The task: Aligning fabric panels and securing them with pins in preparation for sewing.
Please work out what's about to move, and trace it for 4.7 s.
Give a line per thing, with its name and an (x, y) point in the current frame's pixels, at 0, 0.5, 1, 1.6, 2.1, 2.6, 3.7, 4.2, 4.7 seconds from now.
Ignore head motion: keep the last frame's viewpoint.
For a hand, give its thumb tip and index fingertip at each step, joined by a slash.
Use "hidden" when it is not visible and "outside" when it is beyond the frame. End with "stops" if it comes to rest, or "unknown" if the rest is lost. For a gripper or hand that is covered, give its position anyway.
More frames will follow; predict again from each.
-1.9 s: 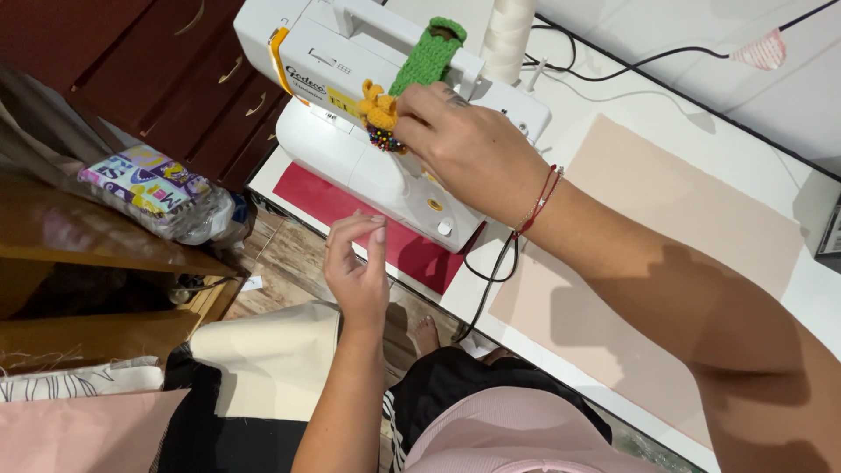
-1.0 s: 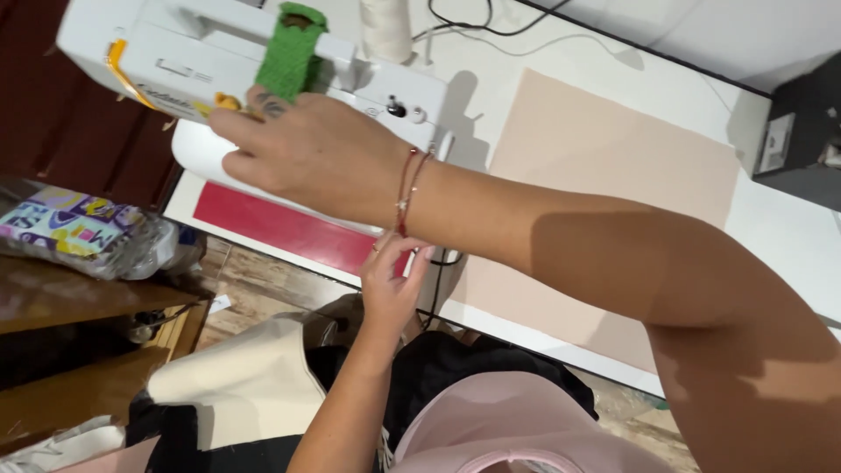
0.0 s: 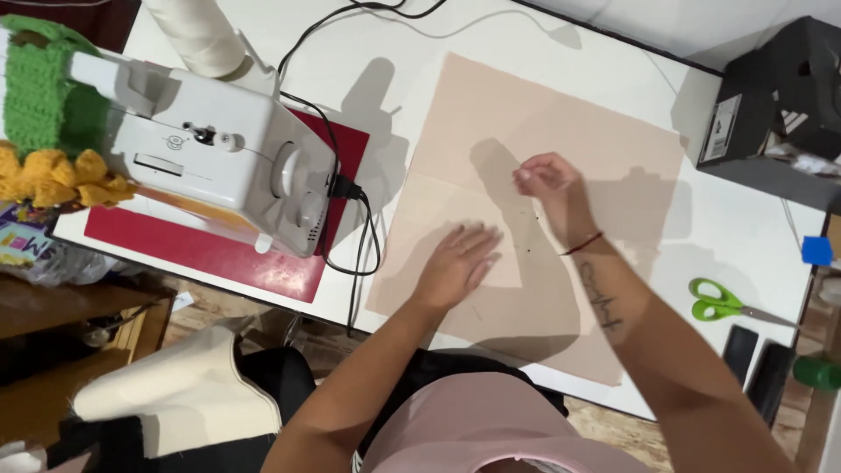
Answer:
straight pin: (516, 171) (483, 204) (474, 187) (441, 181) (434, 183) (433, 182) (431, 186) hidden hidden
straight pin: (477, 313) (477, 313) (477, 313) (477, 313) (477, 313) (477, 313) (477, 313) (497, 281) (545, 264)
left hand: (491, 262)/(498, 237) (425, 201)/(409, 170) (435, 195)/(412, 186) (432, 193)/(416, 190) (422, 191)/(414, 187) (428, 192)/(423, 184) (416, 202)/(414, 177) (482, 223)/(474, 179) (473, 221)/(470, 180)
right hand: (518, 173)/(519, 166) (487, 202)/(486, 196) (481, 188)/(481, 184) (448, 175)/(447, 173) (440, 180)/(440, 178) (438, 180)/(438, 176) (466, 185)/(458, 180) (494, 288)/(503, 276) (545, 284)/(548, 264)

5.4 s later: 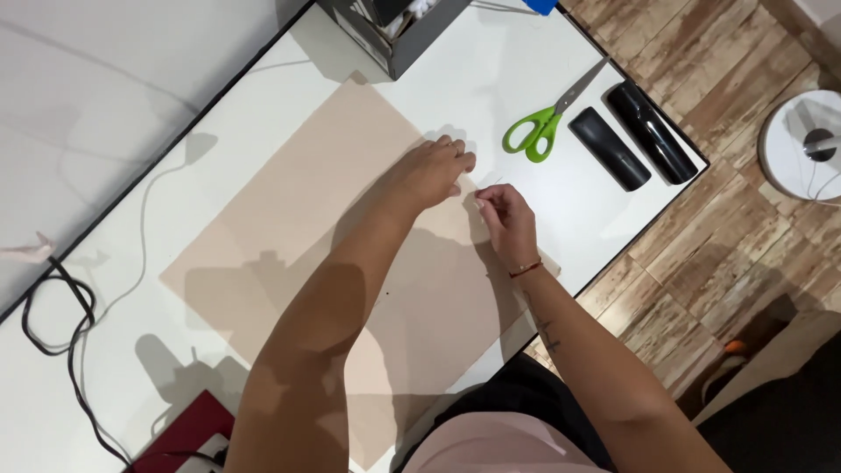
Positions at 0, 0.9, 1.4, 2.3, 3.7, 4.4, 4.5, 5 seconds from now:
straight pin: (476, 197) (475, 179) (475, 186) (478, 186) hidden (436, 194) (436, 194) hidden
left hand: (456, 188)/(464, 172) (453, 191)/(460, 177) (456, 194)/(469, 181) (460, 183)/(471, 177) (304, 317)/(260, 305) (349, 382)/(302, 386) (350, 383)/(303, 386) outside
right hand: (479, 201)/(482, 198) (473, 201)/(474, 201) (471, 201)/(473, 200) (473, 201)/(477, 200) (409, 237)/(400, 178) (451, 279)/(428, 235) (450, 279)/(427, 236) (304, 422)/(272, 429)

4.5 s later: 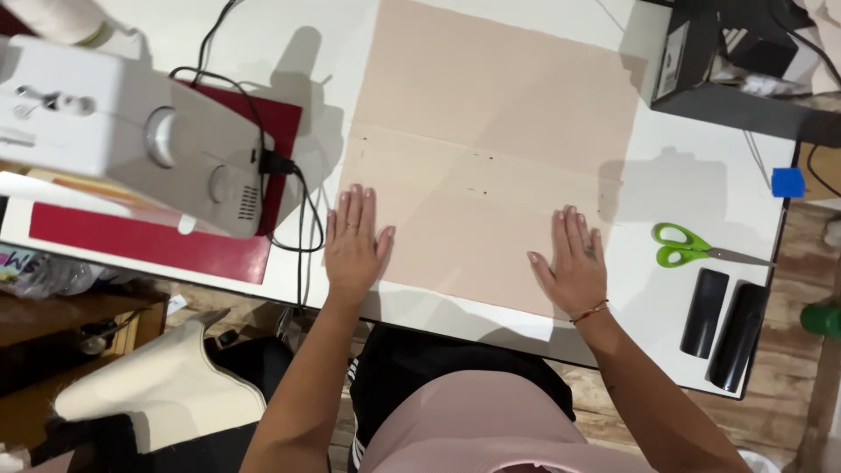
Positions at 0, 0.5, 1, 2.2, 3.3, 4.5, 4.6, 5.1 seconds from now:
straight pin: hidden hidden hidden (413, 167) (516, 98) (426, 48) (427, 48) (418, 45)
left hand: (393, 228)/(370, 191) (281, 262)/(273, 230) outside (308, 253)/(307, 245) (456, 101)/(459, 57) (410, 46)/(407, 44) stops
right hand: (529, 255)/(556, 214) (397, 198)/(383, 174) outside (407, 171)/(417, 171) (531, 93)/(534, 93) (432, 41)/(436, 42) (433, 40)/(437, 42) (424, 44)/(427, 40)

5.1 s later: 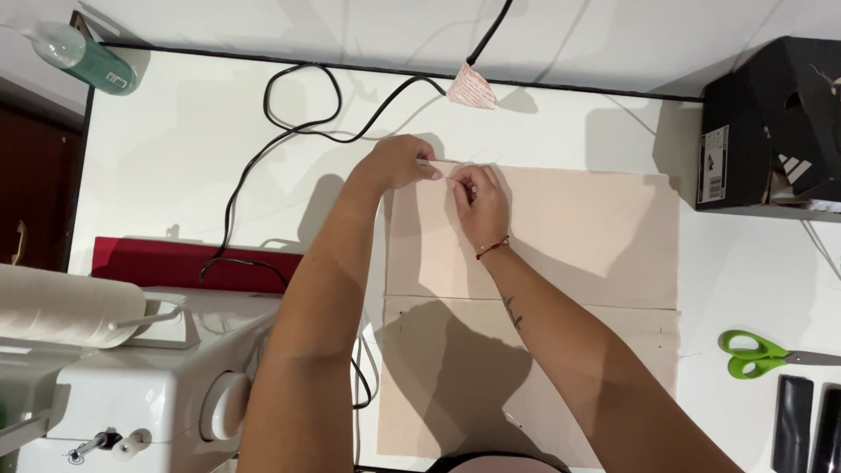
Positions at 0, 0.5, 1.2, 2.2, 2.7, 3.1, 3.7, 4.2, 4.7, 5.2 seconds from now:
straight pin: (516, 422) (516, 422) (516, 422) (513, 423) (663, 276) (672, 194) stops
left hand: (434, 179)/(432, 169) (433, 184)/(436, 172) (412, 171)/(416, 153) (470, 305)/(453, 266) (484, 289)/(470, 251) (640, 249)/(641, 208) (642, 236)/(645, 199) (639, 233)/(638, 201) stops
right hand: (455, 182)/(458, 180) (454, 181)/(460, 179) (468, 180)/(465, 170) (513, 426)/(524, 422) (666, 290)/(663, 277) (674, 205)/(669, 193) (672, 202)/(665, 199) (669, 200)/(662, 199) (661, 200)/(660, 199) (662, 200)/(659, 200)

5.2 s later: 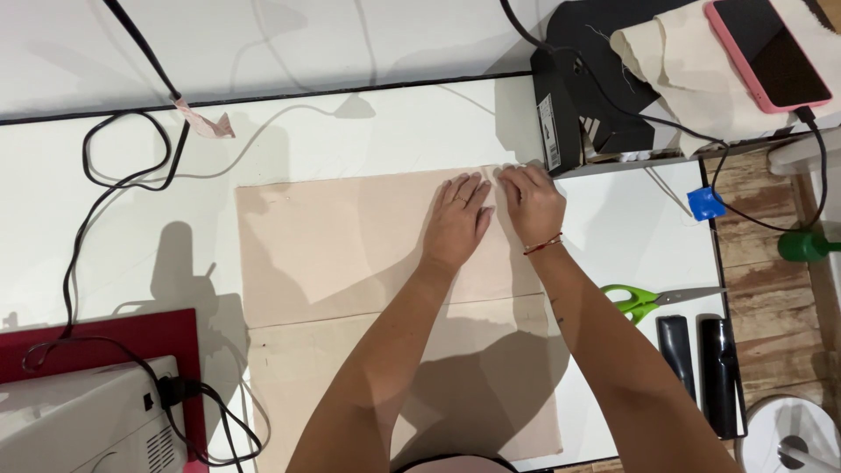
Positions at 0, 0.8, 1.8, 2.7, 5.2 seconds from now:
straight pin: (497, 173) (493, 178) (474, 176) (474, 176) hidden
left hand: (491, 210)/(488, 184) (492, 209)/(491, 185) (327, 253)/(293, 218) (339, 388)/(304, 354) unknown
right hand: (506, 176)/(502, 177) (499, 176)/(495, 174) (467, 249)/(483, 199) (465, 386)/(470, 340) outside

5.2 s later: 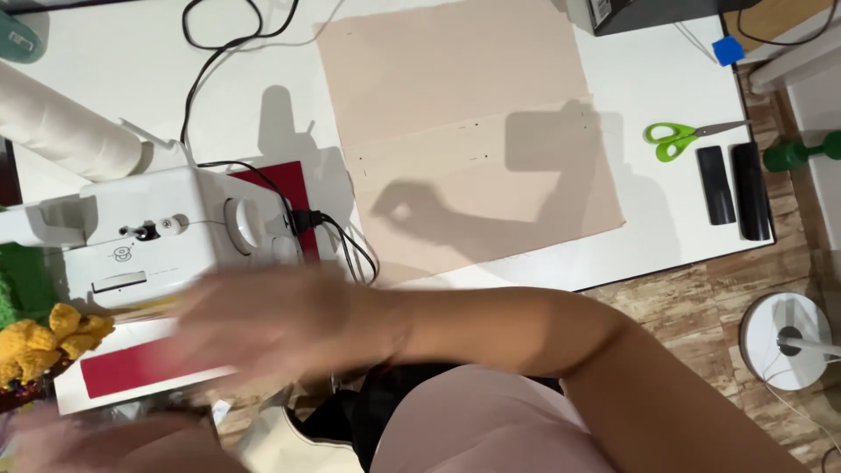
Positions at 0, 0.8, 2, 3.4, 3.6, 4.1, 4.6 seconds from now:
straight pin: hidden (422, 191) (422, 191) (426, 197) (440, 190) (603, 210) (617, 212)
right hand: (194, 347)/(173, 331) (423, 261)/(423, 256) (419, 267)/(419, 268) (433, 198)/(427, 188) (445, 194)/(445, 190) (609, 215)/(601, 208) (623, 215)/(613, 216)

